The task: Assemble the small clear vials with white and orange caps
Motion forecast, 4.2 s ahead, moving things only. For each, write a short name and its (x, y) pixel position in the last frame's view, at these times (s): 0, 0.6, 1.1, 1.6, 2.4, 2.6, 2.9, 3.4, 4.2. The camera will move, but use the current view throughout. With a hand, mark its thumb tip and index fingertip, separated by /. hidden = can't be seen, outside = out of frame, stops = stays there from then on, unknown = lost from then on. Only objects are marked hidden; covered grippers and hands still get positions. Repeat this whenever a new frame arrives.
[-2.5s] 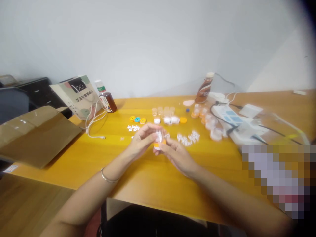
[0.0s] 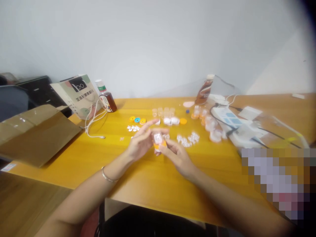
small clear vial with white and orange cap: (159, 141) (160, 140) (162, 138) (161, 138) (161, 136) (161, 137) (162, 137) (161, 136) (178, 126)
left hand: (152, 130)/(159, 122) (155, 132)/(158, 124) (156, 133)/(158, 124) (157, 132)/(160, 128) (163, 140)/(164, 142) (163, 140)/(165, 139) (163, 140)/(165, 135) (163, 139)/(163, 140) (167, 146)/(164, 135)
right hand: (158, 146)/(157, 150) (159, 145)/(158, 147) (160, 143)/(159, 144) (159, 144)/(157, 145) (165, 138)/(160, 145) (167, 136)/(161, 143) (169, 133)/(161, 146) (165, 140)/(158, 141) (177, 128)/(177, 125)

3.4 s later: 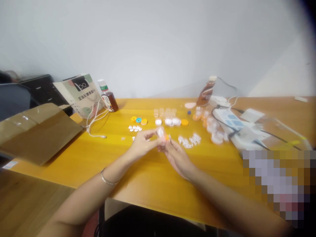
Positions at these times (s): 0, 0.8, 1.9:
small clear vial with white and orange cap: (163, 136) (180, 127) (197, 120)
left hand: (165, 140)/(164, 141) (168, 147)/(166, 135) (168, 148)/(169, 143)
right hand: (167, 141)/(160, 142) (179, 129)/(179, 126) (194, 127)/(192, 123)

